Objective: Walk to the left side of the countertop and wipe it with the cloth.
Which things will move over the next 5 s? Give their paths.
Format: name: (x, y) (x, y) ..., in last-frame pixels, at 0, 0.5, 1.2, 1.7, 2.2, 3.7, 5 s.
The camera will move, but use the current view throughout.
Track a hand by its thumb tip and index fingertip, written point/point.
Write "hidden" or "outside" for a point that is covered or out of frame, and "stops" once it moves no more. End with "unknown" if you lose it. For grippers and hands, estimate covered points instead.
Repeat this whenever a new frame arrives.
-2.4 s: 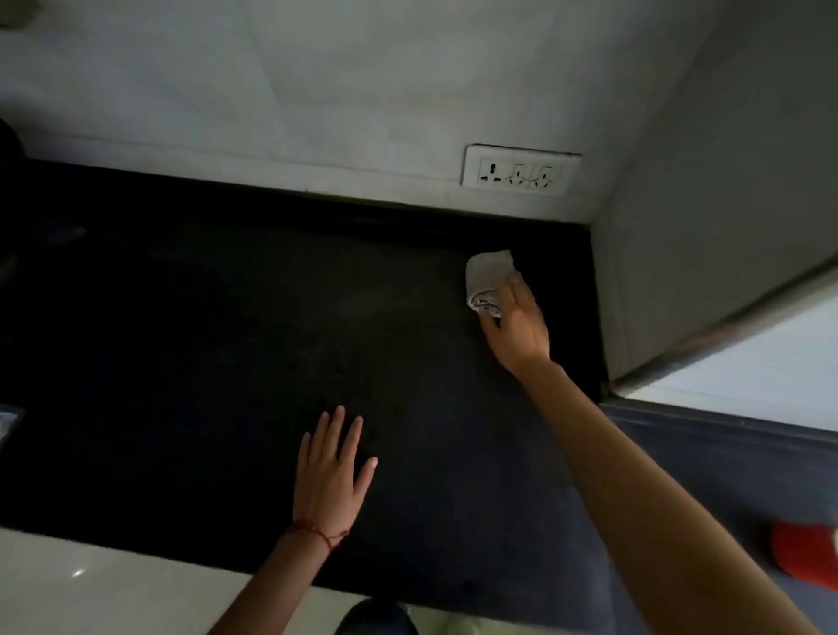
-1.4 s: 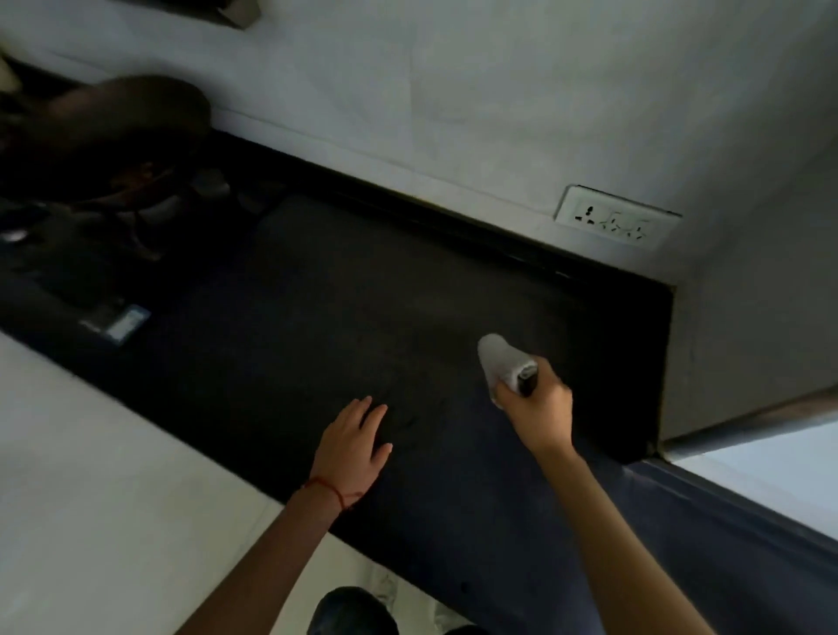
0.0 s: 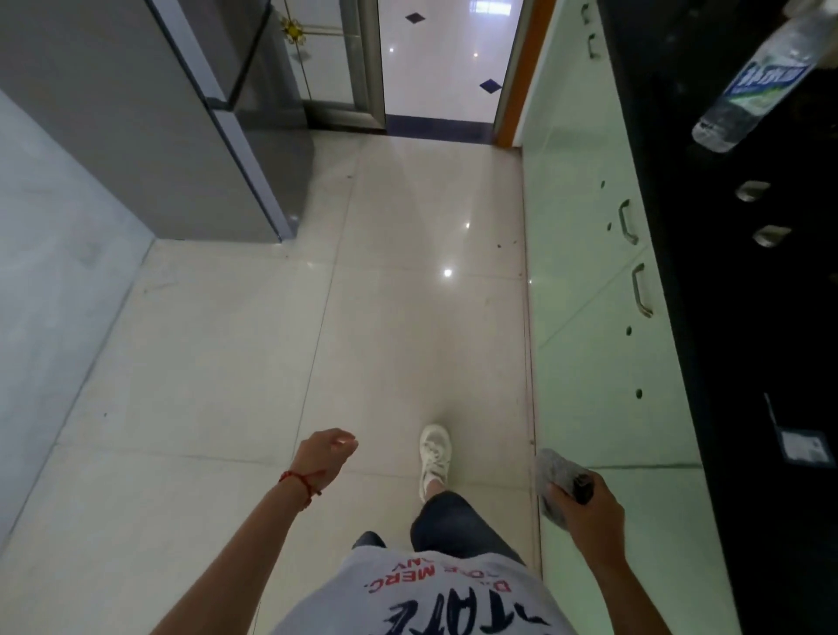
gray cloth: (562, 483) (505, 243) (503, 117) (522, 15) (536, 12) outside outside
left hand: (356, 444)/(355, 446) (332, 291)/(334, 301) (383, 77)/(383, 88) (411, 22)/(410, 33) outside outside outside
right hand: (547, 485)/(567, 476) (496, 245)/(507, 240) (495, 117)/(506, 117) (514, 20)/(524, 14) (530, 5)/(542, 16) outside outside

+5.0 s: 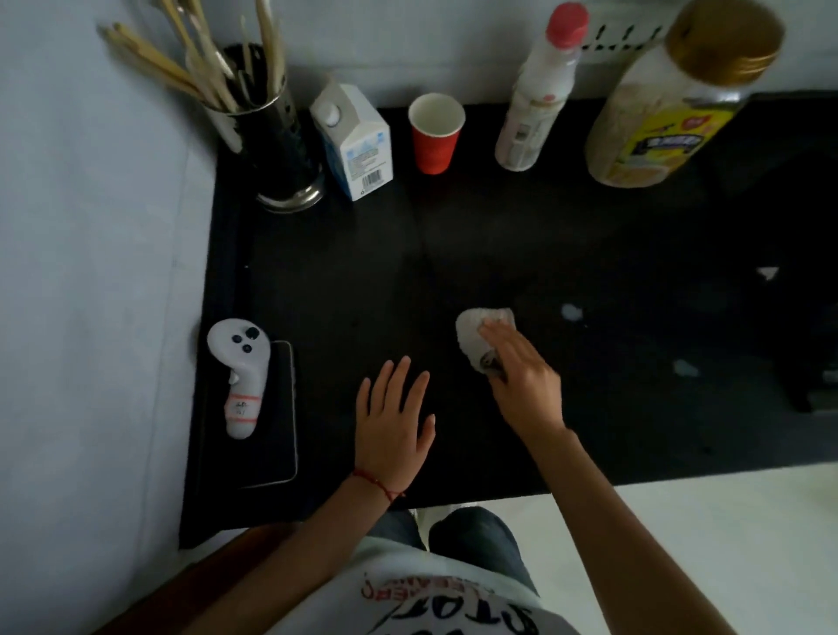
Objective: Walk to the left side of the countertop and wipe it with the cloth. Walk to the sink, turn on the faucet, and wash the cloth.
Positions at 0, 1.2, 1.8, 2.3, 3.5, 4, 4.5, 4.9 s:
gray cloth: (482, 336) (574, 337) (701, 376) (693, 403) (748, 566) outside outside outside
left hand: (429, 415)/(421, 377) (509, 404)/(509, 369) (566, 415)/(571, 384) (569, 415)/(572, 382) (589, 423)/(590, 392) outside/(763, 601) (812, 617)/(792, 609) outside
right hand: (491, 369)/(484, 322) (573, 371)/(580, 328) (690, 398)/(708, 374) (671, 422)/(695, 400) (729, 566)/(761, 560) outside outside outside

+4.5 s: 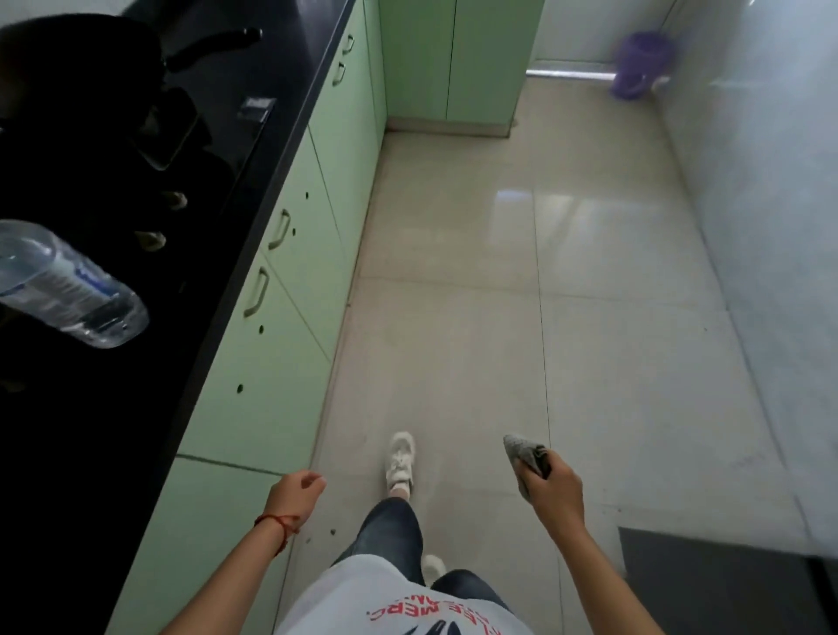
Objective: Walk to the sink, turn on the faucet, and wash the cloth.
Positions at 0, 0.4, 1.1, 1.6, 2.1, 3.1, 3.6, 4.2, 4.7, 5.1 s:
gray cloth: (526, 460) (535, 295) (589, 139) (568, 55) (556, 14) outside outside outside outside outside
left hand: (322, 486)/(323, 491) (365, 326)/(371, 326) (452, 151)/(458, 149) (454, 81)/(458, 79) (462, 14)/(465, 14) outside outside outside outside outside
right hand: (516, 460)/(522, 466) (527, 297)/(533, 299) (583, 141)/(585, 139) (562, 56)/(564, 57) (551, 14)/(552, 17) outside outside outside outside outside

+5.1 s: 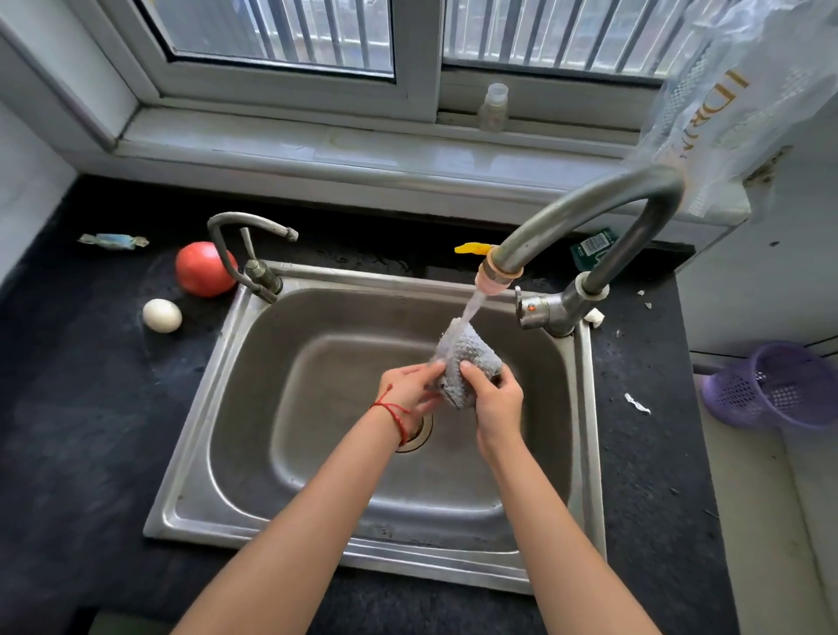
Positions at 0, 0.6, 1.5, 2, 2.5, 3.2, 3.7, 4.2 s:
gray cloth: (465, 360) (440, 367) (425, 384) (432, 386) (445, 395) (453, 391) (442, 381) (426, 380)
left hand: (446, 367)/(447, 367) (433, 331)/(433, 334) (390, 382)/(387, 388) unknown
right hand: (458, 365)/(468, 355) (465, 362)/(458, 360) (453, 339)/(444, 337) (435, 333)/(436, 363) (465, 332)/(469, 354) (444, 369)/(448, 339) (441, 335)/(431, 363) (433, 365)/(436, 388)

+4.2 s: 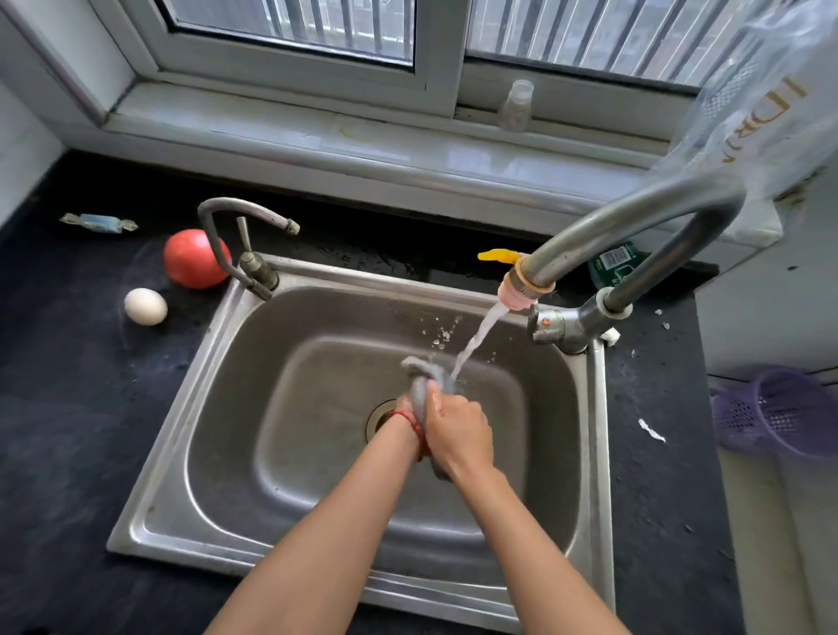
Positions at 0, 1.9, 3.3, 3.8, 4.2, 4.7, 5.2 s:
gray cloth: (428, 393) (443, 408) (441, 402) (445, 381) (455, 405) stops
metal faucet lever handle: (533, 322) (533, 322) (533, 322) (533, 322) (533, 322) (545, 306) (543, 315)
right hand: (436, 378)/(438, 401) (452, 365)/(459, 388) (468, 357)/(465, 373) (441, 368)/(445, 394) (483, 351)/(482, 376) (545, 295)/(552, 306) (479, 359)/(449, 385)

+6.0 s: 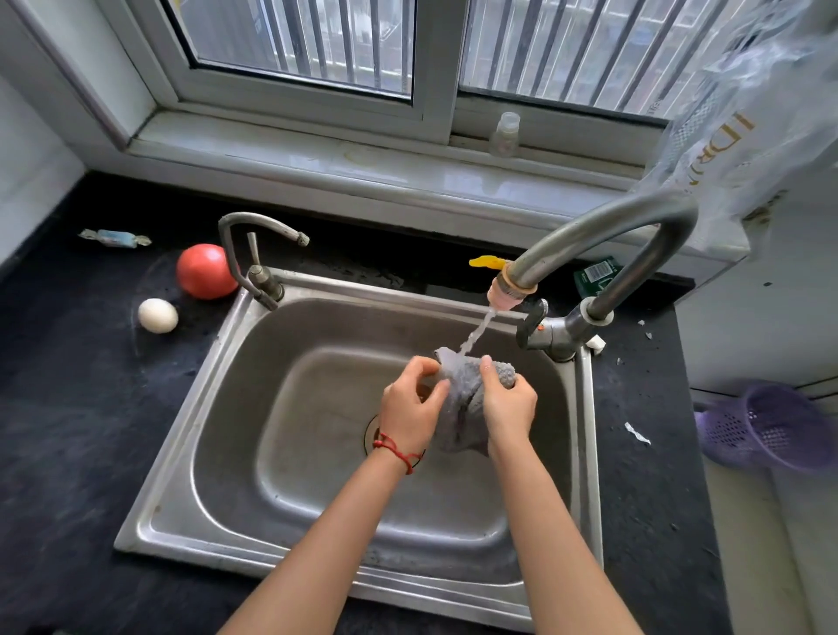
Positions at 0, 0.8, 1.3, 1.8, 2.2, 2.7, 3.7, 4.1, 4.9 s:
gray cloth: (466, 397) (470, 379) (465, 412) (457, 410) (443, 431) (419, 477) (407, 490) (420, 506) (434, 444)
left hand: (447, 380)/(445, 374) (494, 424)/(482, 376) (488, 437)/(485, 425) (446, 439)/(443, 441) (455, 437)/(442, 437) (461, 504)/(434, 492) (437, 445)/(447, 491) (443, 563)/(418, 539) (432, 442)/(420, 435)
right hand: (484, 355)/(481, 373) (505, 340)/(475, 331) (511, 365)/(439, 376) (445, 389)/(451, 383) (457, 412)/(464, 377) (454, 417)/(457, 420) (425, 472)/(425, 431) (445, 425)/(442, 426) (448, 448)/(450, 448)

